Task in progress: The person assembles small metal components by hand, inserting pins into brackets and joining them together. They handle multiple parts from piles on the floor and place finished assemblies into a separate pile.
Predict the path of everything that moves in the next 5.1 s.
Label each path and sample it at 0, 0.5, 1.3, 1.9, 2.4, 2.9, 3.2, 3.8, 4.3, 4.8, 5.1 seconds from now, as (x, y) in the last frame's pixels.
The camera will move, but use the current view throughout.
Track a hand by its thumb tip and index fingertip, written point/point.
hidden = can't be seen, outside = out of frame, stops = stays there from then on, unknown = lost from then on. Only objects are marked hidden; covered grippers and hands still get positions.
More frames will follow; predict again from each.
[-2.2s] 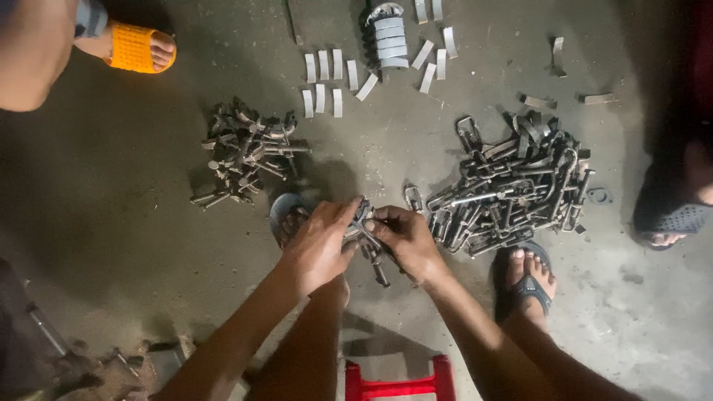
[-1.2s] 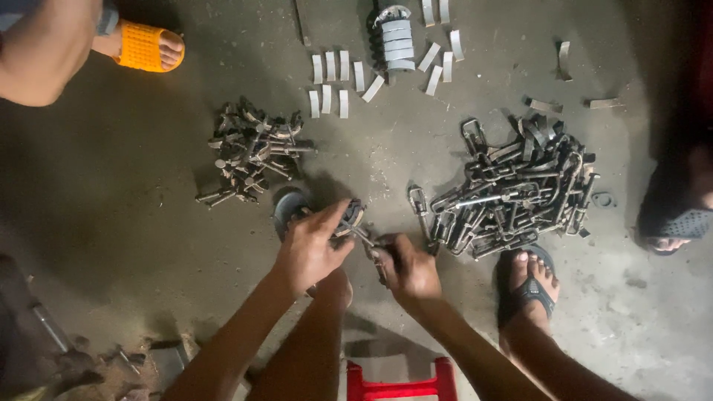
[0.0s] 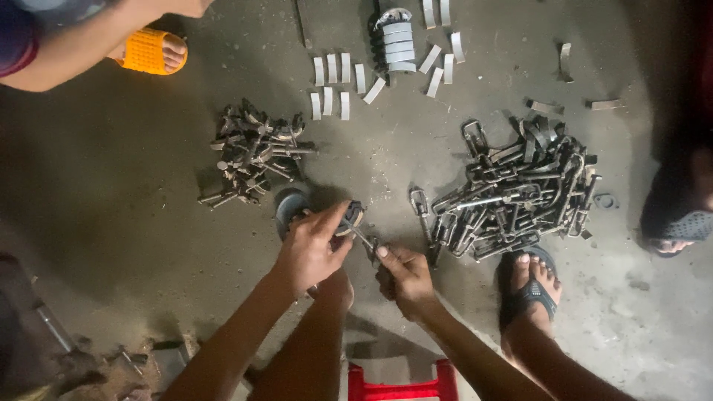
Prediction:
metal bolt with curved head: (361, 234) (358, 236) (357, 233) (421, 314) (452, 354) (449, 395) outside (445, 366) (491, 397) (487, 381) (489, 383)
small curved metal piece: (352, 216) (348, 219) (347, 212) (387, 290) (426, 349) outside outside (427, 361) (461, 375) (460, 361) (461, 362)
left hand: (350, 237)/(351, 203) (343, 242)/(347, 205) (353, 239)/(356, 199) (399, 343)/(383, 253) outside/(414, 324) outside/(400, 396) (441, 398)/outside (430, 380)/(421, 345) (455, 385)/(456, 348) (455, 387)/(455, 332) (458, 389)/(455, 332)
right hand: (380, 249)/(385, 271) (367, 262)/(367, 273) (370, 247)/(379, 266) (464, 344)/(490, 375) (494, 390)/(488, 370) outside/(479, 397) outside (485, 389)/(486, 389) outside/(483, 361) (491, 386)/(477, 346) (490, 384)/(476, 357)

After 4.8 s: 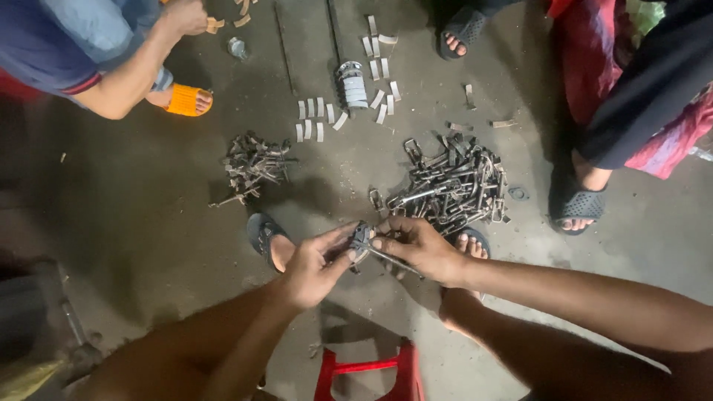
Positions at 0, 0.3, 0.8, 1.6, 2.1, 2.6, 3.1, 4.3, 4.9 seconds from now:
metal bolt with curved head: (378, 253) (379, 254) (380, 252) (380, 250) (380, 248) (379, 248) (381, 247) (358, 235) (358, 237)
small curved metal piece: (360, 239) (361, 240) (363, 239) (367, 238) (367, 237) (365, 236) (365, 234) (343, 225) (344, 225)
left hand: (354, 251)/(357, 223) (356, 252)/(358, 224) (357, 252)/(361, 223) (361, 248)/(363, 224) (361, 245)/(364, 223) (361, 247)/(361, 225) (369, 256)/(370, 221) (349, 242)/(334, 206) (349, 245)/(335, 209)
right hand: (375, 248)/(376, 240) (375, 248)/(375, 245) (376, 246)/(376, 242) (382, 249)/(381, 240) (384, 246)/(383, 238) (381, 245)/(379, 237) (381, 245)/(382, 236) (384, 256)/(391, 255) (384, 248)/(388, 268)

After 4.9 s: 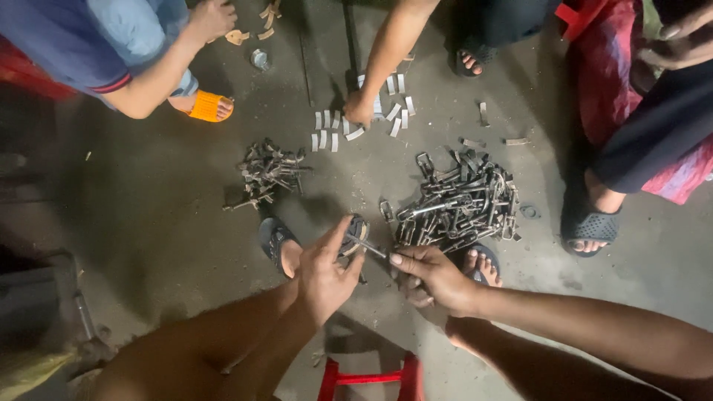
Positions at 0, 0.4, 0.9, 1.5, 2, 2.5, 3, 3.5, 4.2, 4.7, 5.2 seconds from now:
metal bolt with curved head: (369, 246) (382, 260) (385, 266) (387, 269) (388, 263) (392, 236) (369, 223) (337, 216) (348, 227) stops
metal loop bracket with screw: hidden hidden hidden hidden hidden hidden hidden (354, 258) (357, 196) (357, 197) (352, 201)
small curved metal piece: (355, 234) (371, 247) (376, 254) (381, 255) (380, 249) (383, 228) (365, 212) (343, 213) (355, 224) stops
left hand: (360, 253)/(348, 217) (370, 266)/(369, 230) (373, 271)/(377, 237) (373, 276)/(383, 242) (374, 267)/(379, 226) (376, 250)/(352, 200) (371, 230)/(372, 229) (330, 228)/(330, 218) (345, 236)/(342, 227) stops
right hand: (394, 258)/(396, 278) (359, 302)/(380, 282) (383, 311)/(393, 297) (383, 315)/(402, 318) (379, 306)/(403, 301) (380, 281)/(399, 279) (344, 276)/(347, 269) (351, 271)/(362, 273) (350, 195)/(356, 191) (354, 193)/(355, 190) (347, 197)/(351, 199)

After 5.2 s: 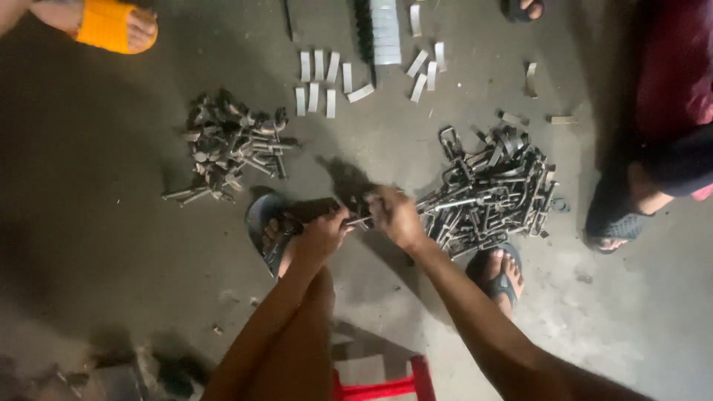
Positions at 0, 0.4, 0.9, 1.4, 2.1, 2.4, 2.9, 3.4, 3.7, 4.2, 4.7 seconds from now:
metal bolt with curved head: (355, 222) (356, 223) (371, 227) (372, 222) (353, 218) (355, 219) (349, 216) (353, 218) stops
metal loop bracket with screw: (377, 203) (384, 266) hidden hidden (384, 259) (398, 222) (361, 204) (355, 186) (350, 191) (398, 253) (385, 269)
left hand: (349, 229)/(347, 218) (354, 232)/(344, 220) (366, 224)/(355, 234) (376, 231)/(361, 233) (348, 226)/(342, 216) (344, 226)/(344, 220) (344, 221)/(337, 219) (344, 224)/(339, 212) (344, 230)/(341, 217) (348, 229)/(345, 216) (345, 237)/(344, 222)
right hand: (369, 197)/(373, 199) (387, 258)/(386, 257) (367, 251)/(365, 251) (359, 257)/(370, 245) (385, 247)/(383, 254) (389, 221)/(393, 212) (360, 201)/(362, 198) (348, 188)/(351, 184) (342, 193)/(346, 190) (397, 237)/(400, 243) (384, 243)/(385, 226)

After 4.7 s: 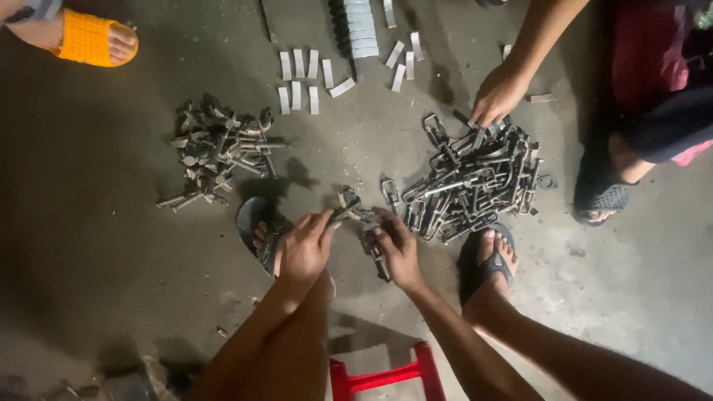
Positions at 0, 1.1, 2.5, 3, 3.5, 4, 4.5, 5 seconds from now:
metal bolt with curved head: (343, 212) (330, 200) (359, 229) (353, 220) (345, 235) (330, 225) (340, 227) (341, 231)
metal loop bracket with screw: (377, 254) (375, 241) (380, 235) (380, 235) (380, 235) (381, 236) (371, 232) (370, 231)
small curved metal piece: (353, 204) (335, 188) (368, 210) (346, 199) (330, 220) (309, 219) (314, 222) (319, 225)
left hand: (335, 226)/(333, 212) (333, 211)/(326, 205) (352, 228)/(344, 243) (336, 231)/(341, 240) (336, 238)/(326, 203) (327, 228)/(311, 206) (343, 230)/(315, 218) (344, 239)/(316, 229)
right hand: (373, 228)/(374, 213) (402, 235)/(394, 229) (373, 241)/(379, 236) (348, 253)/(348, 255) (364, 253)/(367, 252) (389, 234)/(378, 237) (347, 243)/(361, 223) (350, 232)/(366, 231)

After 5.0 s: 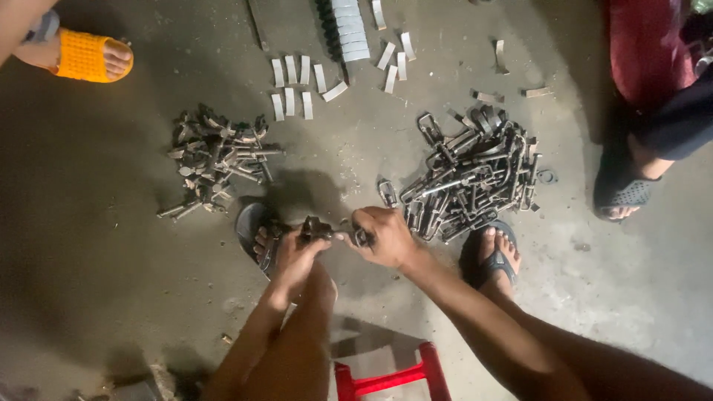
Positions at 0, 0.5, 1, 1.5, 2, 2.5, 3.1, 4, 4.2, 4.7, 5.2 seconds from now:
metal bolt with curved head: (334, 234) (331, 232) (325, 233) (327, 235) (319, 225) (256, 159) hidden hidden hidden hidden hidden
metal loop bracket with screw: (361, 234) (356, 233) (364, 234) (359, 240) (351, 232) (275, 180) (311, 204) (343, 243) stops
small curved metal piece: (313, 229) (304, 229) (297, 229) (304, 230) (298, 215) (247, 218) (301, 239) (304, 237) (304, 238) (307, 234) (336, 214)
left hand: (337, 242)/(311, 233) (327, 238)/(321, 224) (318, 244)/(289, 224) (322, 238)/(298, 218) (314, 230)/(294, 206) (262, 215)/(242, 208) (309, 236)/(307, 232) (311, 231)/(313, 228) (314, 233)/(311, 229) (321, 231)/(311, 221) (339, 217)/(340, 221)
right hand: (342, 235)/(359, 233) (351, 218)/(357, 233) (359, 221)/(353, 236) (361, 221)/(355, 245) (341, 229)/(340, 233) (268, 179)/(274, 181) (310, 215)/(318, 203) (478, 165)/(493, 153) (457, 167)/(459, 164) (433, 177)/(431, 168) (352, 144)/(357, 146)

